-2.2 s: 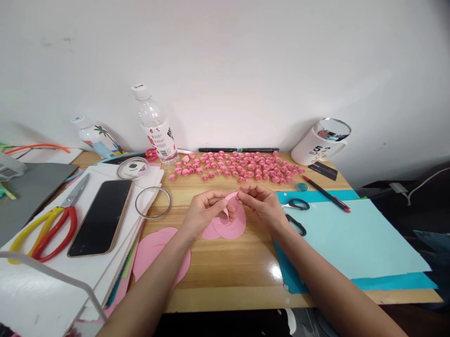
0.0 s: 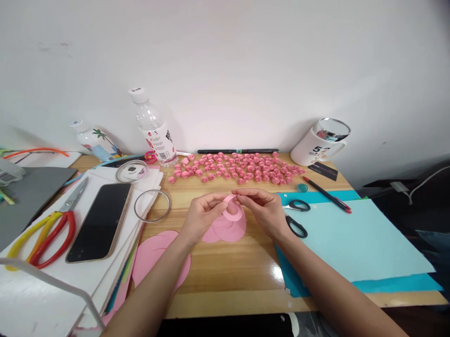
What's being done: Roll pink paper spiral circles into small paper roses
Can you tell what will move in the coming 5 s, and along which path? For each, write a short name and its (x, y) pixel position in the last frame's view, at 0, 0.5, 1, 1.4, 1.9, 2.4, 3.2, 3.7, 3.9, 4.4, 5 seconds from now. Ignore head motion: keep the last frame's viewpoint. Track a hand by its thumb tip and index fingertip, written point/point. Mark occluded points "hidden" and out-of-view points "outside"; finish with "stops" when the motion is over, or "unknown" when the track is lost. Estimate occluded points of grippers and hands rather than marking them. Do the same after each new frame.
left hand: (230, 204)/(234, 199) (230, 204)/(234, 200) (231, 204)/(234, 201) (233, 205)/(237, 204) (231, 203)/(234, 203) (233, 207)/(234, 203) (232, 205)/(233, 205) (233, 208)/(234, 211) (234, 208)/(234, 213) (229, 203)/(226, 204) (233, 207)/(231, 206)
right hand: (239, 199)/(238, 193) (239, 201)/(238, 196) (239, 200)/(238, 195) (238, 203)/(239, 198) (238, 203)/(237, 198) (237, 207)/(239, 201) (236, 206)/(234, 200) (234, 213)/(238, 204) (233, 216)/(238, 205) (228, 217)/(229, 202) (233, 207)/(235, 202)

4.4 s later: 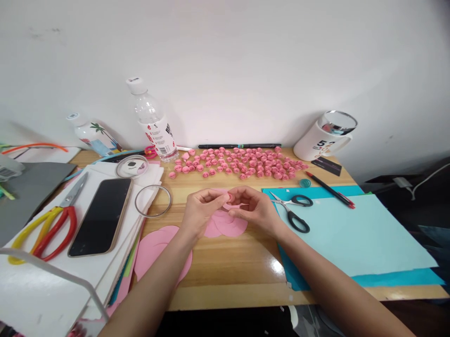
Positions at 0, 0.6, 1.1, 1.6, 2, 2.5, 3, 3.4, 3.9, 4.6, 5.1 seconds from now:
left hand: (230, 198)/(228, 199) (235, 202)/(233, 201) (234, 204)/(229, 197) (232, 207)/(232, 203) (235, 202)/(236, 196) (233, 203)/(232, 192) (230, 204)/(234, 196) (233, 201)/(237, 198) stops
right hand: (230, 212)/(231, 197) (235, 202)/(237, 197) (236, 201)/(232, 202) (239, 204)/(229, 203) (237, 199)/(237, 197) (237, 201)/(234, 200) (237, 202)/(233, 201) (235, 198)/(235, 197) (236, 200)/(233, 200) stops

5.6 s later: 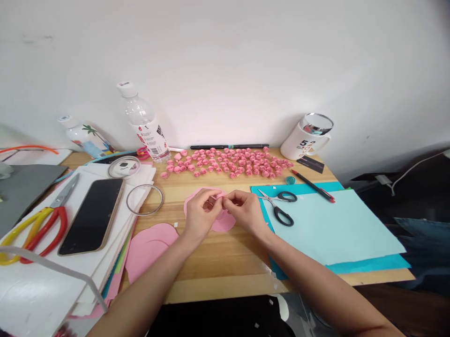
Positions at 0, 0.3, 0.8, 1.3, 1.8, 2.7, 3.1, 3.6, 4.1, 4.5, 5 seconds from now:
pink paper spiral rose: (221, 197) (222, 196) (219, 198) (221, 198) (216, 197) (193, 187) (181, 181) (196, 184) (193, 182) (201, 186) (208, 190)
thin white tape roll: (145, 199) (145, 199) (145, 199) (145, 199) (145, 199) (146, 198) (217, 194) (214, 202) (214, 202) (216, 208) (213, 224)
right hand: (224, 201)/(223, 207) (225, 200)/(225, 206) (222, 201)/(223, 209) (225, 198)/(226, 204) (219, 199)/(219, 203) (179, 194)/(172, 191) (215, 215)/(214, 216) (224, 208)/(231, 207) (232, 206)/(224, 200) (230, 209)/(224, 195) (221, 231)/(213, 219)

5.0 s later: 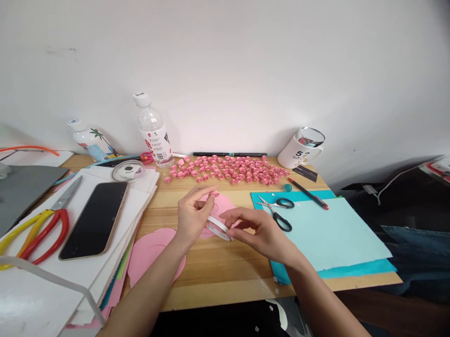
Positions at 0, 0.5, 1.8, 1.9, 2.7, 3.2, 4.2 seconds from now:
pink paper spiral rose: (214, 194) (209, 195) (200, 192) (200, 192) (195, 189) (196, 190) (199, 189)
thin white tape roll: (217, 227) (218, 201) (211, 205) (211, 205) (208, 203) stops
black-handled scissors: (277, 209) (277, 209) (276, 208) (277, 208) (233, 221) (226, 219) (281, 200)
left hand: (217, 195)/(218, 189) (208, 197)/(211, 188) (201, 194)/(203, 185) (200, 195)/(202, 184) (194, 194)/(195, 184) (195, 194)/(196, 183) (197, 195)/(204, 185)
right hand: (228, 233)/(220, 221) (219, 207)/(225, 197) (285, 214)/(275, 200) (284, 212)/(277, 196) (226, 233)/(225, 201) (222, 228)/(217, 207) (277, 206)/(270, 198)

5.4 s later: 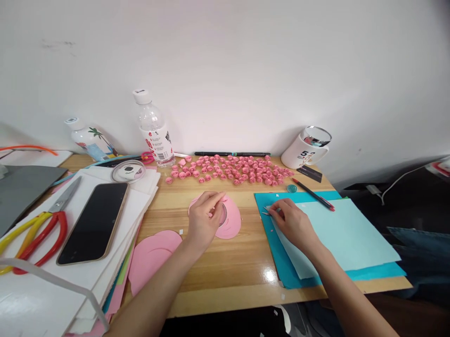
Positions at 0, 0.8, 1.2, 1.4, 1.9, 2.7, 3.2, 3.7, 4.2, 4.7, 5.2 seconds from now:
pink paper spiral rose: (224, 198) (223, 199) (224, 203) (226, 204) (225, 202) (223, 198) (225, 201) (225, 200) (225, 199) (225, 200) (215, 193)
small white tape piece: (268, 210) (244, 203) (228, 206) (228, 206) hidden hidden hidden hidden hidden hidden hidden
left hand: (221, 203)/(229, 195) (225, 200)/(226, 193) (226, 203)/(232, 199) (228, 204)/(233, 200) (229, 201)/(231, 199) (224, 199)/(225, 193) (226, 201)/(232, 199) (226, 199)/(230, 198) (226, 199)/(230, 197) (228, 200)/(231, 198) (220, 194)/(219, 189)
right hand: (271, 209)/(272, 213) (249, 202)/(250, 209) (230, 205)/(231, 210) (231, 205)/(232, 210) (228, 203)/(234, 207) (231, 201)/(229, 205) (231, 201)/(230, 205) (229, 201)/(229, 205) (230, 200)/(229, 205) (231, 202)/(231, 206) (234, 215)/(241, 218)

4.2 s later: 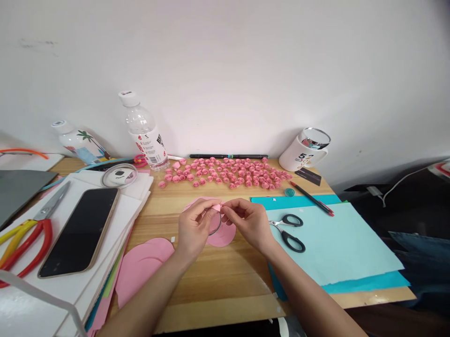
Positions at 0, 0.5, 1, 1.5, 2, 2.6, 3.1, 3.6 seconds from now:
pink paper spiral rose: (217, 207) (218, 208) (207, 201) (216, 208) (220, 211) (220, 215) (215, 209) (207, 208)
left hand: (219, 208)/(223, 205) (220, 208)/(224, 206) (211, 202)/(211, 197) (221, 209)/(224, 204) (223, 212)/(226, 209) (225, 216)/(227, 216) (221, 212)/(223, 207) (213, 209)/(218, 205)
right hand: (222, 208)/(222, 213) (224, 209)/(225, 213) (226, 226)/(233, 229) (230, 212)/(222, 212) (229, 212)/(225, 213) (229, 214)/(224, 212) (222, 214)/(213, 209) (214, 209)/(208, 209)

